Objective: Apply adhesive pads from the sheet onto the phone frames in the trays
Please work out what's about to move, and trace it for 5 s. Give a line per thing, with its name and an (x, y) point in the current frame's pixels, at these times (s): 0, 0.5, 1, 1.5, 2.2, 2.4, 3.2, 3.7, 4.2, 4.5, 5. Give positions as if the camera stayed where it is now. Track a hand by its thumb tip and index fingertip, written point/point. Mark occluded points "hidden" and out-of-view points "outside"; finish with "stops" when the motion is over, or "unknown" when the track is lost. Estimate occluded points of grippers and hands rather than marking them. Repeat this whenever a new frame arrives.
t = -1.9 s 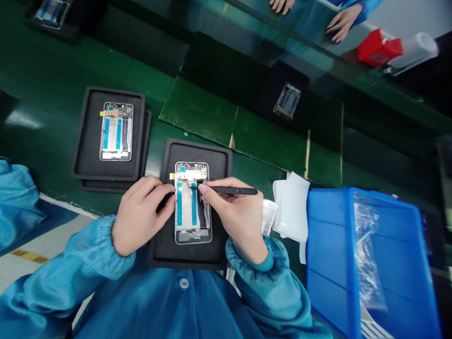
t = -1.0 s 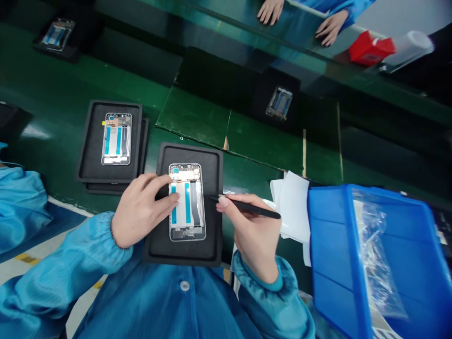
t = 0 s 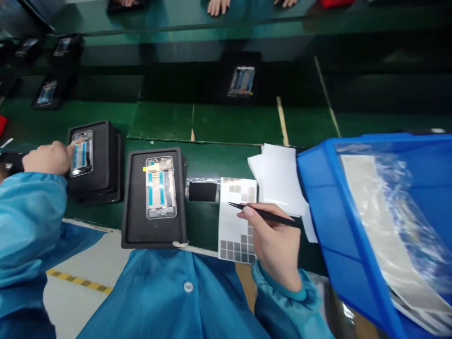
black tweezers: (266, 215) (265, 211) (255, 200) (250, 199) (257, 200) (255, 194) (177, 164) stops
left hand: (87, 143)/(75, 155) (213, 188)/(215, 177) (217, 189)/(213, 188) (216, 191)/(211, 189) (215, 189)/(209, 189) (201, 183)/(200, 178) (152, 193)/(153, 182) (152, 189)/(153, 177) (152, 189)/(153, 177) (152, 190)/(153, 178) (156, 187)/(158, 171)
right hand: (243, 207)/(249, 205) (244, 204)/(247, 201) (237, 195)/(240, 191) (232, 194)/(235, 190) (234, 192)/(240, 190) (232, 188)/(240, 186) (159, 164)/(165, 164) (157, 163)/(166, 163) (156, 163)/(166, 163) (155, 163)/(166, 164) (160, 162)/(169, 161)

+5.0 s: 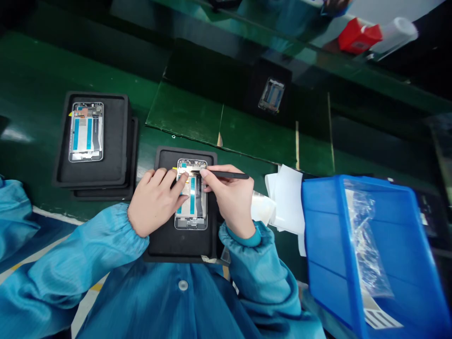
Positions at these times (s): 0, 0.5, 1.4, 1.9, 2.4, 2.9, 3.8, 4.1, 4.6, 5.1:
black tweezers: (222, 174) (310, 244) (294, 260) (295, 262) (337, 280) (282, 246) (219, 193) (218, 193) stops
white sheet of grey square pads: (261, 210) (261, 210) (261, 210) (261, 210) (271, 240) (258, 219) stops
small grey adhesive pad: hidden hidden (268, 242) (270, 242) (285, 253) (233, 233) (189, 191) stops
left hand: (186, 195)/(188, 175) (211, 185)/(219, 172) (248, 233)/(265, 219) (248, 234)/(264, 220) (289, 258)/(283, 240) (233, 227)/(230, 232) (185, 226)/(180, 217) (178, 216)/(176, 210) (177, 215)/(175, 210) (177, 212)/(177, 203)
right hand: (202, 169)/(207, 168) (287, 229)/(292, 225) (277, 250)/(282, 248) (277, 250)/(283, 249) (300, 262)/(317, 264) (253, 238)/(258, 232) (194, 189)/(198, 188) stops

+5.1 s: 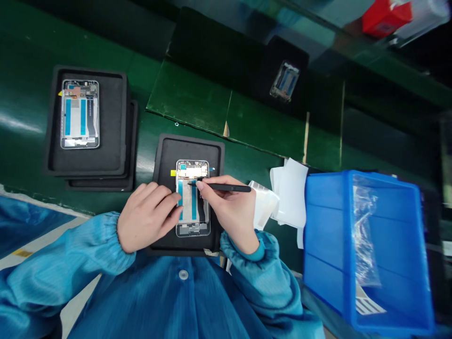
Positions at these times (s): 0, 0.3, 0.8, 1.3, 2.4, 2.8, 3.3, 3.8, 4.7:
black tweezers: (222, 187) (223, 188) (247, 206) (245, 235) (276, 241) (286, 242) (293, 248) (291, 237) (288, 235)
black tray with phone frame: (189, 196) (189, 196) (189, 196) (184, 198) (104, 136) (116, 146) stops
clear film with black adhesive strips: (233, 204) (233, 204) (233, 204) (233, 204) (233, 204) (233, 204) (238, 204) (249, 212) (242, 211)
left hand: (180, 205)/(180, 196) (182, 198)/(186, 181) (181, 200)/(188, 189) (155, 201)/(148, 192) (89, 136)/(72, 138) (214, 183)/(210, 167) (222, 195)/(227, 193) (241, 203)/(234, 203) (232, 203)/(226, 203)
right hand: (198, 182)/(202, 182) (199, 183)/(203, 182) (220, 196)/(224, 194) (226, 231)/(229, 226) (260, 237)/(257, 231) (270, 235)/(270, 230) (273, 237)/(272, 233) (268, 227)/(275, 223) (263, 220)/(271, 219)

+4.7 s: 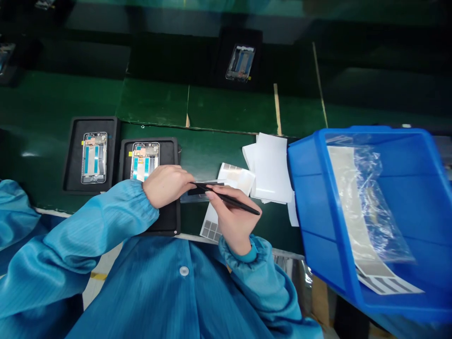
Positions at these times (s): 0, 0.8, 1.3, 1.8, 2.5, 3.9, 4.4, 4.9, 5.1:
black tweezers: (229, 200) (218, 194) (218, 192) (202, 175) (159, 159) (159, 159) (245, 187) (271, 233) (267, 233)
left hand: (192, 184)/(191, 186) (190, 185)/(184, 188) (189, 185)/(183, 189) (153, 201)/(149, 190) (134, 180)/(137, 176) (135, 182)/(140, 169) (138, 181)/(142, 169) (237, 210)/(241, 204) (230, 213)/(241, 199)
right hand: (207, 191)/(212, 188) (199, 189)/(204, 184) (199, 188)/(205, 185) (184, 173)/(190, 170) (142, 163)/(148, 163) (141, 163)/(147, 162) (223, 179)/(231, 175) (252, 222)/(256, 220) (250, 225)/(253, 224)

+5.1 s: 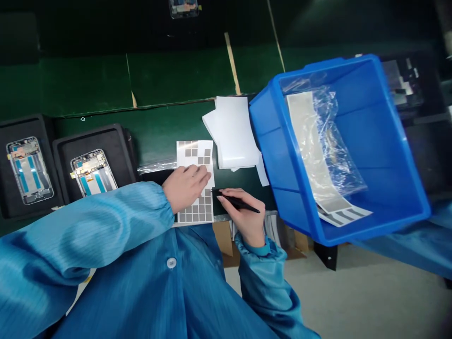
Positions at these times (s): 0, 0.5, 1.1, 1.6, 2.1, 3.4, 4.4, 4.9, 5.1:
black tweezers: (237, 201) (239, 201) (238, 201) (250, 203) (192, 194) (108, 168) stops
white sheet of grey square pads: (194, 183) (192, 172) stops
small grey adhesive pad: hidden (209, 192) (209, 192) (210, 195) (155, 197) (91, 176) stops
left hand: (202, 190)/(210, 173) (201, 191)/(211, 173) (203, 189)/(211, 173) (203, 191)/(211, 173) (150, 192)/(152, 197) (86, 189)/(86, 181) stops
right hand: (221, 198)/(223, 195) (222, 198)/(224, 195) (221, 197)/(223, 194) (227, 197)/(232, 194) (171, 195)/(177, 189) (91, 173)/(97, 170) stops

